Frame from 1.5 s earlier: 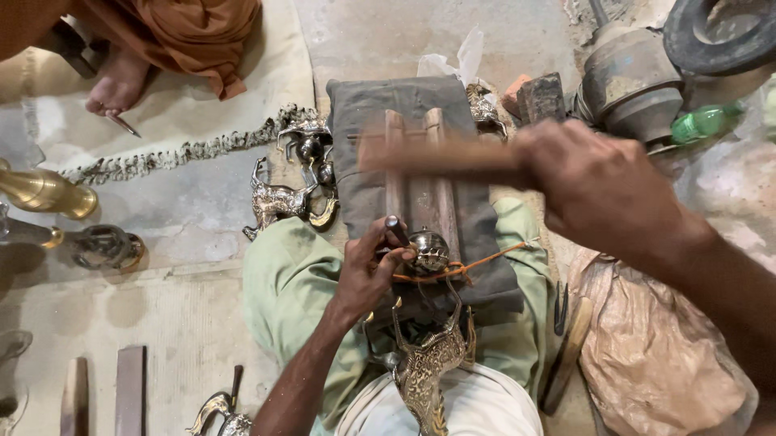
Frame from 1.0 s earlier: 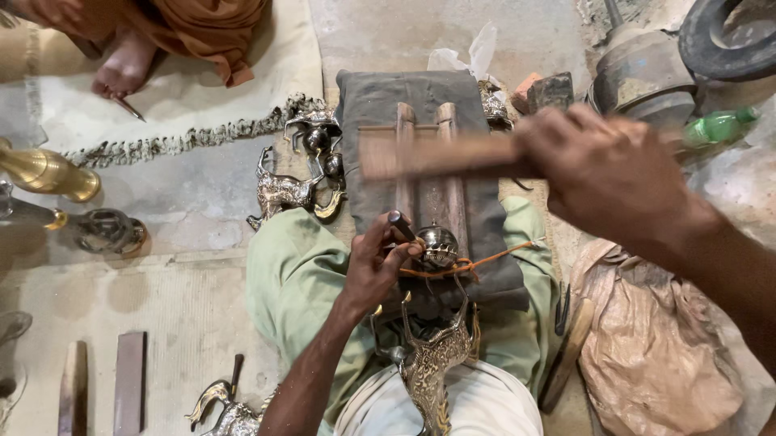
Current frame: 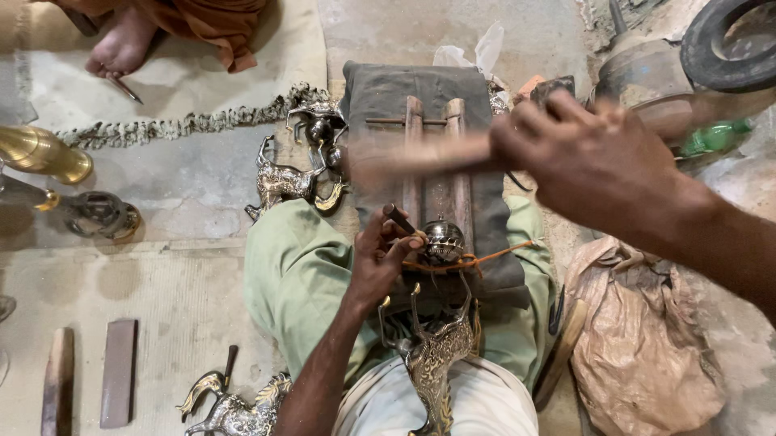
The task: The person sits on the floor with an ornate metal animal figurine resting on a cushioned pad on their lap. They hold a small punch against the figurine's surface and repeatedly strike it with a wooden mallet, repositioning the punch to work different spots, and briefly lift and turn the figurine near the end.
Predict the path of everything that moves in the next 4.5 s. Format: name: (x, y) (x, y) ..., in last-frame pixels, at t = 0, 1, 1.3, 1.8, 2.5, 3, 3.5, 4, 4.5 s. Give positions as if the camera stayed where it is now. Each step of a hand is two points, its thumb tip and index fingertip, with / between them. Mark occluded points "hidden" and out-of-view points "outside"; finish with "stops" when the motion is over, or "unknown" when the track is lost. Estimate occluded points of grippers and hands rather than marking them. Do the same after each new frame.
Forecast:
wooden mallet stick: (515, 145) (511, 141) (513, 130) (503, 131) (445, 160) (468, 172) (541, 239) (554, 234) (563, 230)
small dark metal punch: (401, 222) (390, 225) (388, 226) (389, 229) (385, 232) (388, 220) (482, 223) (472, 223) (477, 218)
left hand: (417, 239)/(407, 213) (409, 241)/(394, 217) (409, 241)/(392, 217) (409, 244)/(390, 220) (407, 242)/(388, 224) (399, 229)/(382, 199) (451, 245)/(482, 210) (445, 245)/(474, 214) (453, 237)/(474, 213)
right hand: (531, 162)/(509, 122) (496, 167)/(482, 131) (489, 156)/(473, 123) (477, 157)/(440, 122) (468, 172)/(441, 136) (502, 188)/(496, 155) (534, 278)/(556, 244) (557, 274)/(569, 244) (551, 265)/(565, 232)

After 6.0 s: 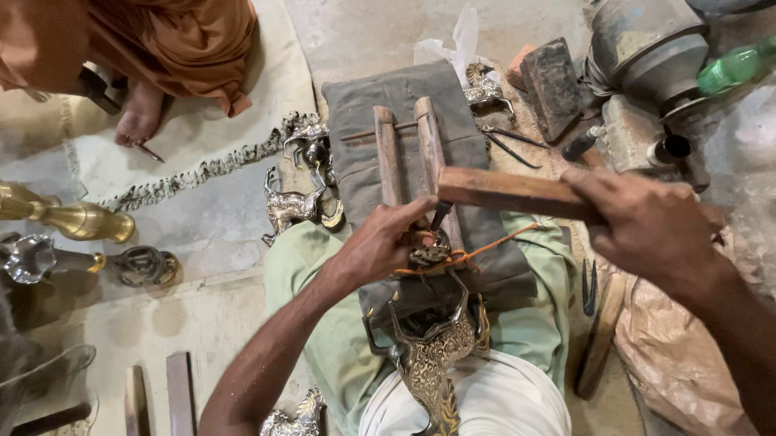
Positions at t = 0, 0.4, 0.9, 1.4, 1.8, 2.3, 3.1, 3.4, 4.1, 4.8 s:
wooden mallet stick: (576, 201) (582, 190) (559, 167) (543, 155) (532, 149) (527, 142) (508, 145) (503, 137) (485, 109) (440, 134)
small dark metal punch: (439, 216) (430, 213) (422, 213) (420, 207) (420, 206) (417, 207) (404, 213) (399, 215) (394, 216) (392, 218)
left hand: (432, 237)/(444, 199) (420, 232)/(434, 196) (419, 235)/(420, 198) (419, 227)/(421, 192) (420, 225)/(421, 193) (421, 227)/(422, 191) (415, 235)/(413, 206) (412, 233)/(405, 202) (411, 231)/(404, 203) (410, 228)/(397, 203)
right hand: (598, 222)/(574, 180) (593, 201)/(570, 166) (578, 190)/(555, 139) (565, 173)/(551, 145) (550, 158)/(538, 127) (552, 167)/(531, 127) (519, 160)/(491, 126) (506, 148)/(472, 126) (465, 137)/(428, 113) (446, 149)/(415, 130)

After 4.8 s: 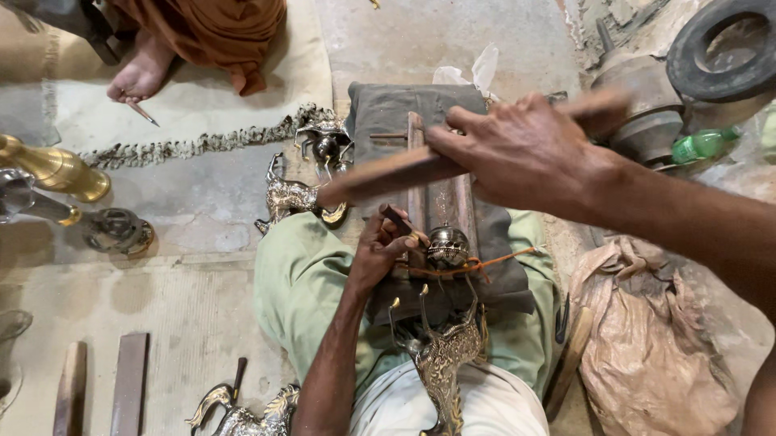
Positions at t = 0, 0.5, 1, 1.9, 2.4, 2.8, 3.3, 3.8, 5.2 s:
wooden mallet stick: (475, 148) (479, 160) (487, 166) (550, 192) (545, 193) (551, 199) (566, 185) (585, 147) (577, 190)
small dark metal punch: (401, 223) (399, 227) (431, 209) (430, 217) (429, 217) (433, 219) (439, 216) (447, 212) (457, 220)
left hand: (417, 234)/(408, 209) (415, 238)/(405, 217) (437, 233)/(439, 201) (430, 239)/(437, 206) (428, 239)/(432, 202) (429, 239)/(443, 200) (436, 239)/(449, 212) (441, 237)/(455, 201) (450, 244)/(466, 208)
right hand: (480, 162)/(451, 141) (469, 170)/(450, 143) (512, 184)/(496, 144) (578, 224)/(562, 192) (560, 228)/(556, 173) (563, 235)/(558, 182) (566, 228)/(574, 181) (569, 214)/(588, 166) (593, 208)/(601, 177)

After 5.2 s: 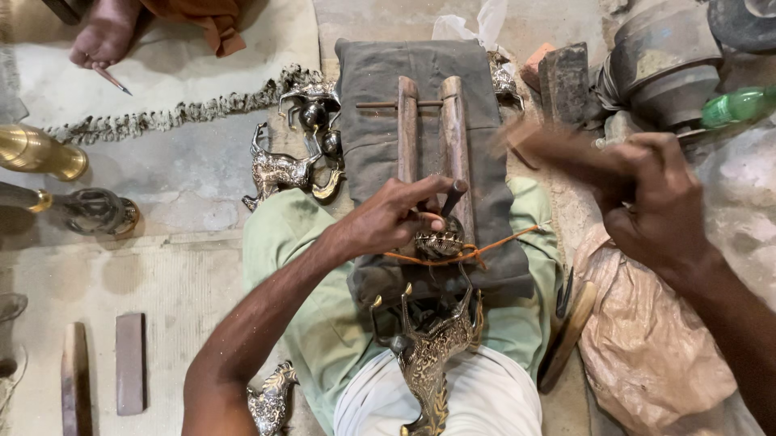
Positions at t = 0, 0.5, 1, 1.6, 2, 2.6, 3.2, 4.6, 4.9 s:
wooden mallet stick: (588, 163) (589, 161) (588, 190) (574, 198) (565, 203) (619, 191) (574, 224) (554, 237) (587, 227)
small dark metal punch: (452, 200) (453, 200) (458, 201) (469, 200) (474, 206) (474, 208) (471, 213) (476, 211) (486, 211)
left hand: (444, 225)/(462, 186) (440, 224)/(465, 188) (445, 227)/(467, 196) (457, 226)/(481, 189) (453, 228)/(481, 190) (450, 227)/(480, 193) (448, 233)/(484, 201) (451, 225)/(477, 203) (458, 227)/(477, 204)
right hand: (605, 183)/(616, 149) (593, 192)/(619, 155) (603, 201)/(606, 172) (600, 215)/(600, 187) (556, 241)/(574, 200) (582, 232)/(612, 208) (574, 254)/(595, 220) (558, 276)/(582, 235) (558, 262)/(591, 232)

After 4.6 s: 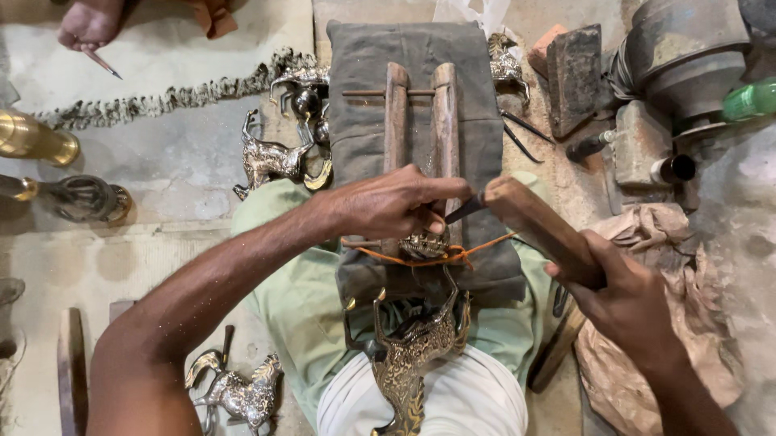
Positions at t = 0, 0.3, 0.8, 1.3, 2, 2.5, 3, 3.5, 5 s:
wooden mallet stick: (552, 236) (587, 228) (550, 240) (595, 237) (550, 256) (599, 263) (570, 282) (581, 269) (543, 252)
small dark metal punch: (466, 210) (477, 209) (481, 214) (481, 216) (480, 225) (480, 225) (482, 223) (485, 220) (416, 216)
engraved metal horse figurine with ball base: (416, 344) (416, 344) (416, 344) (416, 344) (416, 344) (416, 344) (416, 344) (416, 344) (429, 325)
left hand: (439, 223)/(467, 201) (448, 225)/(468, 202) (449, 228)/(480, 202) (445, 231)/(473, 208) (448, 234)/(485, 214) (451, 239)/(483, 212) (449, 234)/(482, 213) (446, 229)/(488, 207) (430, 248)/(416, 207)
right hand: (554, 277)/(581, 235) (554, 263)/(591, 232) (537, 275)/(565, 237) (551, 276)/(583, 258) (543, 293)/(574, 267) (552, 287)/(577, 277) (535, 297)/(561, 283) (538, 288)/(557, 277) (490, 268)/(492, 249)

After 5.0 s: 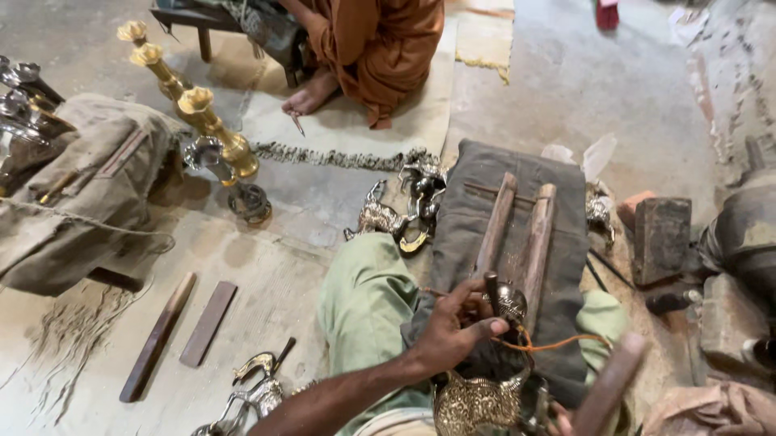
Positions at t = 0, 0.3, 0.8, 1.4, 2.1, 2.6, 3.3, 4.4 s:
wooden mallet stick: (606, 390) (635, 389) (585, 423) (622, 363) (640, 352) (675, 367) (635, 379) (607, 364)
small dark metal punch: (493, 294) (472, 288) (497, 254) (558, 290) (559, 288) (556, 288) (561, 294) (557, 296)
engraved metal horse figurine with ball base: (478, 401) (490, 398) (483, 389) (485, 383) stops
left hand: (500, 325)/(495, 288) (485, 310)/(477, 284) (498, 285)/(496, 246) (522, 297)/(566, 276) (523, 299)/(565, 275) (527, 296)/(567, 279) (527, 298)/(572, 282) (522, 292)/(569, 286)
right hand: (544, 385)/(550, 370) (571, 387)/(572, 370) (558, 429)/(557, 417) (597, 400)/(628, 373) (622, 382)/(651, 358) (617, 390)/(650, 376) (609, 396)/(643, 380) (598, 400)/(630, 383)

